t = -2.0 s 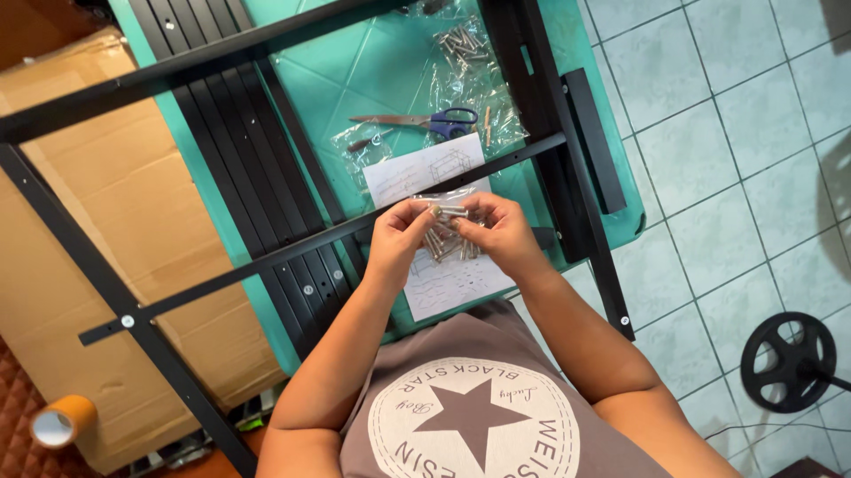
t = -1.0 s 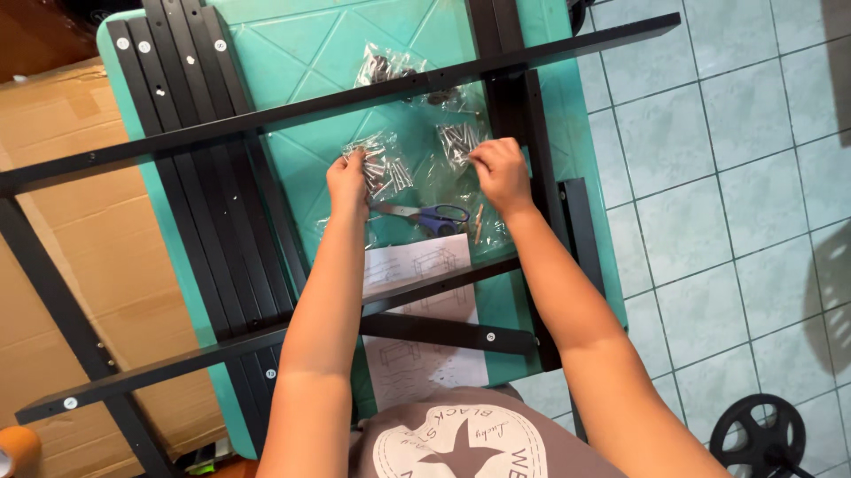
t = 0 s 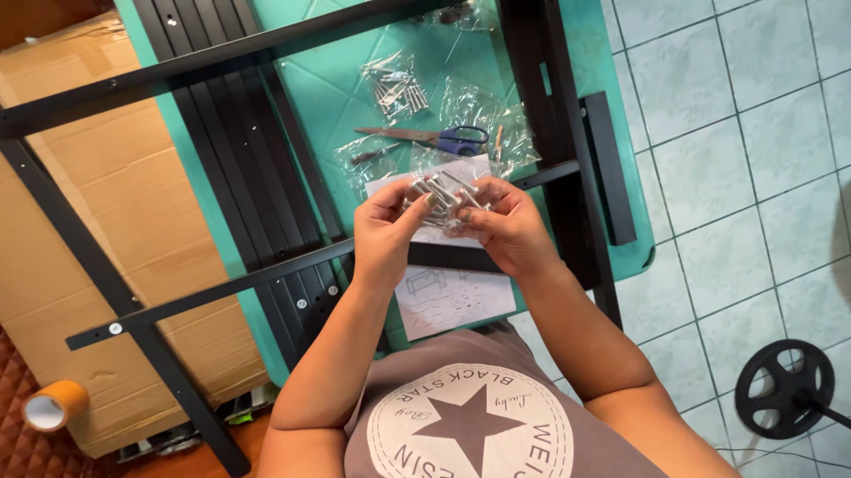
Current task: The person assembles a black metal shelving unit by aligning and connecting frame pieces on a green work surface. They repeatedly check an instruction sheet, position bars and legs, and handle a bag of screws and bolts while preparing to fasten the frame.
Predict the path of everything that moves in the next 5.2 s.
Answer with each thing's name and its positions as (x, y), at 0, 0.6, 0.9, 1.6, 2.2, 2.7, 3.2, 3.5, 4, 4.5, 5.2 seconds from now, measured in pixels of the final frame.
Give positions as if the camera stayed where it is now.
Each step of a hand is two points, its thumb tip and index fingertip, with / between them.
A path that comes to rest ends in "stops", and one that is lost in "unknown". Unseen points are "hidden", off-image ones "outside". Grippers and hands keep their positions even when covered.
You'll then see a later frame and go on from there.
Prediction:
larger clear bag of silver bolts: (445, 198) (434, 248) (431, 261) (437, 265) (433, 262) (424, 248) (424, 252) (432, 258) (439, 264) (443, 269) (446, 266)
left hand: (429, 200)/(428, 179) (417, 232)/(418, 206) (422, 239)/(423, 213) (428, 244)/(428, 215) (418, 241)/(416, 210) (406, 236)/(399, 203) (413, 238)/(407, 207) (422, 243)/(418, 211) (427, 249)/(428, 215) (427, 245)/(435, 225) (427, 246)/(434, 227)
right hand: (472, 210)/(467, 190) (461, 241)/(453, 221) (458, 248)/(445, 234) (464, 250)/(449, 237) (468, 246)/(445, 234) (463, 246)/(452, 219) (464, 246)/(450, 226) (464, 240)/(453, 226) (463, 247)/(457, 223) (461, 246)/(459, 229) (464, 257)/(463, 214)

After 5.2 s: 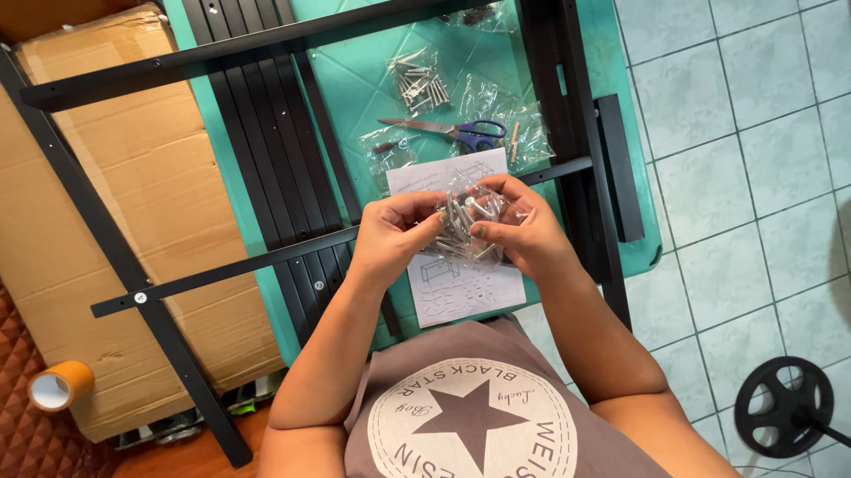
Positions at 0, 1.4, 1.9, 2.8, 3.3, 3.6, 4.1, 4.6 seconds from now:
larger clear bag of silver bolts: (465, 224) (468, 217) (463, 218) (452, 198) (403, 174) (397, 174) (393, 172) (415, 167)
left hand: (442, 218)/(449, 199) (441, 212)/(450, 193) (435, 208)/(444, 190) (439, 205)/(438, 187) (396, 183)/(387, 168) (390, 183)/(374, 161) (386, 180)/(371, 159) (401, 179)/(391, 155)
right hand: (478, 228)/(477, 188) (470, 245)/(486, 167) (465, 256)/(479, 167) (483, 176)/(469, 168) (446, 88)/(449, 76) (430, 83)/(440, 72) (443, 68)/(444, 61) (457, 130)/(441, 135)

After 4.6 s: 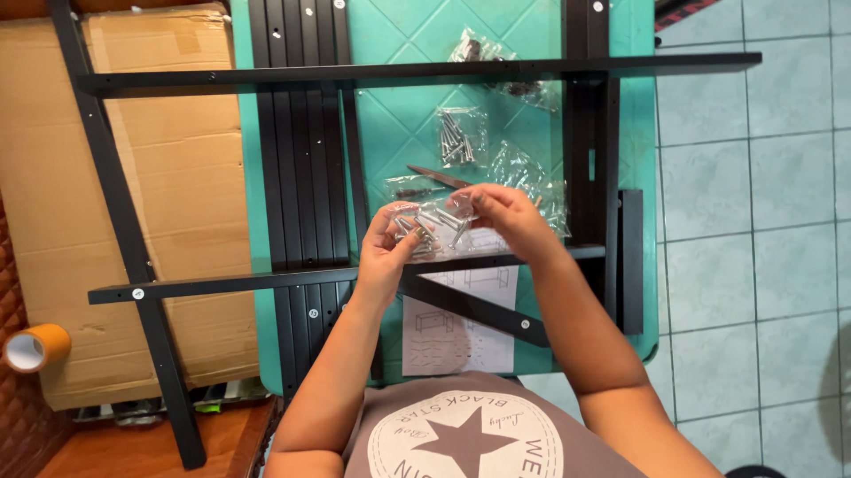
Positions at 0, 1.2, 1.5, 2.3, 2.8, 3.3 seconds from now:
larger clear bag of silver bolts: (433, 224) (396, 266) (412, 249) (438, 259) (448, 267) (449, 264)
blue-handled scissors: (461, 185) (532, 186) (552, 222) (511, 254) (501, 256) (490, 247)
left hand: (419, 234)/(414, 210) (381, 252)/(391, 244) (420, 246)/(423, 239) (437, 248)/(447, 242) (447, 249)/(459, 247) (452, 245)/(461, 240)
right hand: (479, 199)/(463, 200) (560, 213)/(548, 187) (576, 251)/(562, 222) (532, 298)/(521, 248) (519, 292)/(512, 248) (502, 276)/(501, 243)

